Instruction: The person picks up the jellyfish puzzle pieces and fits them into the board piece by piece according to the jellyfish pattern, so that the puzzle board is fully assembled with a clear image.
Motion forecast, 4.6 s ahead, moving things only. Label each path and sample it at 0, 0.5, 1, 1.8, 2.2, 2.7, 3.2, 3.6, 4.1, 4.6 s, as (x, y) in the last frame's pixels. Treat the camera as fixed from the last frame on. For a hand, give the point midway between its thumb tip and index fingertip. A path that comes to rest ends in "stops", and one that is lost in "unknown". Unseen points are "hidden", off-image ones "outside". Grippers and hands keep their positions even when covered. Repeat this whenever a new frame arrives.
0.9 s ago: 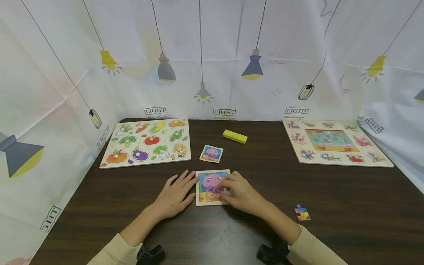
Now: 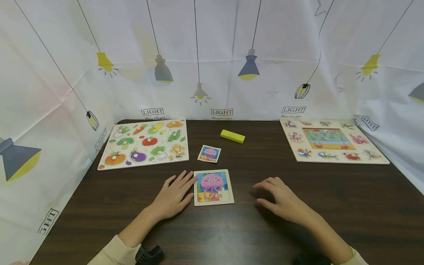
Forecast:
small colorful jigsaw piece: (300, 210) (300, 210) (300, 211) (299, 213) (301, 212) (295, 208) (274, 198) (258, 195) (240, 195) (226, 194)
right hand: (262, 192) (289, 200) (300, 207) (300, 209) (302, 208) (298, 201) (277, 192) (261, 189) (243, 189) (231, 188)

